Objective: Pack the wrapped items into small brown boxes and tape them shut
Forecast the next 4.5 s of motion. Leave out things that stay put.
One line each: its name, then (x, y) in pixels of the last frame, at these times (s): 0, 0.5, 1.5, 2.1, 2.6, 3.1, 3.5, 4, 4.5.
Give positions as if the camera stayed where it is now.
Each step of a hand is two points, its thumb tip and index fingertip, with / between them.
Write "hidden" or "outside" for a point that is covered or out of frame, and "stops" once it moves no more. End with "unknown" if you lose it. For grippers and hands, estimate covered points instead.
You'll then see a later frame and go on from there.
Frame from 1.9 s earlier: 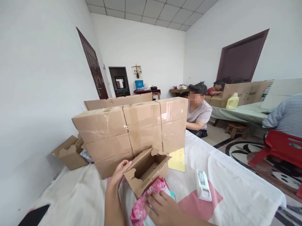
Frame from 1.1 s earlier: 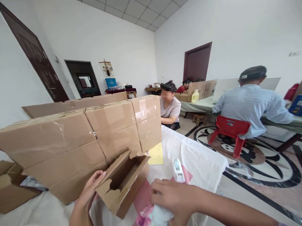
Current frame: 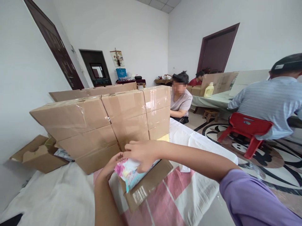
small brown cardboard box: (145, 182) (143, 173) (144, 172) (146, 172) (147, 172) (148, 168) (148, 168) (146, 166) (145, 162)
pink and white wrapped packet: (133, 171) (135, 172) (135, 173) (138, 173) (138, 170) (140, 170) (141, 166) hidden hidden
left hand: (127, 159)/(126, 158) (127, 154)/(126, 158) (127, 154)/(126, 158) (126, 154)/(125, 158) (127, 154)/(126, 158) (126, 150)/(124, 150) (126, 158)/(128, 155) (141, 162)/(140, 166) (152, 173)/(155, 160)
right hand: (136, 169)/(126, 159) (141, 174)/(136, 166) (143, 174)/(134, 168) (143, 171)/(135, 170) (141, 172)/(136, 168) (143, 168)/(144, 170) (170, 158)/(167, 149) (157, 153)/(157, 145) (182, 152)/(182, 149)

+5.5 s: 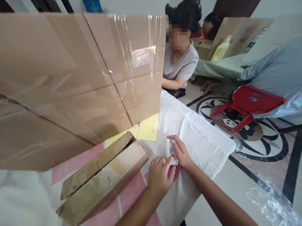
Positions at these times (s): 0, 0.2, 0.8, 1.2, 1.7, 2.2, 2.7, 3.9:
left hand: (172, 165)/(173, 156) (170, 165)/(174, 156) (168, 165)/(173, 154) (168, 166)/(173, 154) (169, 166)/(172, 154) (169, 167)/(170, 153) (169, 168)/(168, 154) (174, 160)/(172, 162)

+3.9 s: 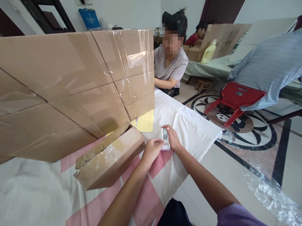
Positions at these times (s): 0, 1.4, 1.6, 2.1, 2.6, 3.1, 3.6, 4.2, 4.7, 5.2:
left hand: (166, 143)/(165, 145) (167, 147)/(167, 152) (167, 148)/(166, 154) (167, 148)/(163, 155) stops

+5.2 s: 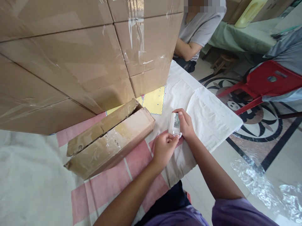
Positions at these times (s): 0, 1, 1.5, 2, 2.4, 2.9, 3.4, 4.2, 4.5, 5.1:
strip of clear tape: hidden hidden hidden hidden (174, 149) (146, 135) (109, 124) (109, 122) (108, 122) (111, 122)
left hand: (179, 136)/(174, 144) (178, 137)/(179, 142) (177, 136)/(178, 142) (180, 142)/(180, 147) (167, 156)/(171, 156) (143, 146)/(138, 136) (102, 139)/(112, 139) (104, 138)/(110, 143) stops
right hand: (180, 111)/(173, 115) (180, 111)/(173, 115) (179, 111)/(173, 114) (181, 112)/(175, 112) (191, 155)/(179, 143) (160, 156)/(158, 164) (110, 123)/(122, 126) (117, 122)/(122, 121) (115, 123)/(121, 121) (120, 126)/(126, 121)

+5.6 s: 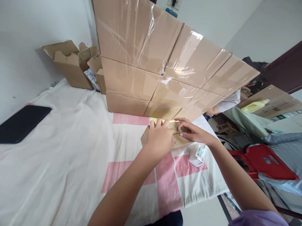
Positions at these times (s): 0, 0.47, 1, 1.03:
right hand: (180, 134)/(178, 132) (180, 135)/(174, 123) stops

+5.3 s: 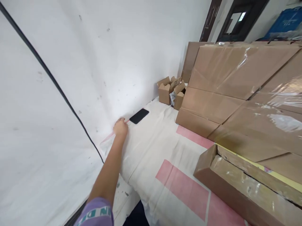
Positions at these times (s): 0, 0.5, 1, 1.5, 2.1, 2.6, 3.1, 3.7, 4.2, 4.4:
small brown cardboard box: (250, 188) (250, 188) (254, 199) (262, 216) (262, 216) (238, 193) (237, 199) (234, 195) (237, 201) (234, 196)
strip of clear tape: (126, 121) (145, 127) (179, 139) outside outside outside outside outside outside outside
left hand: (128, 122)/(127, 120) (129, 122)/(127, 124) (176, 141)/(175, 146) outside outside (245, 189)/(251, 172) (245, 188)/(247, 175) (242, 187)/(248, 171) (244, 195)/(245, 184) outside/(261, 221)

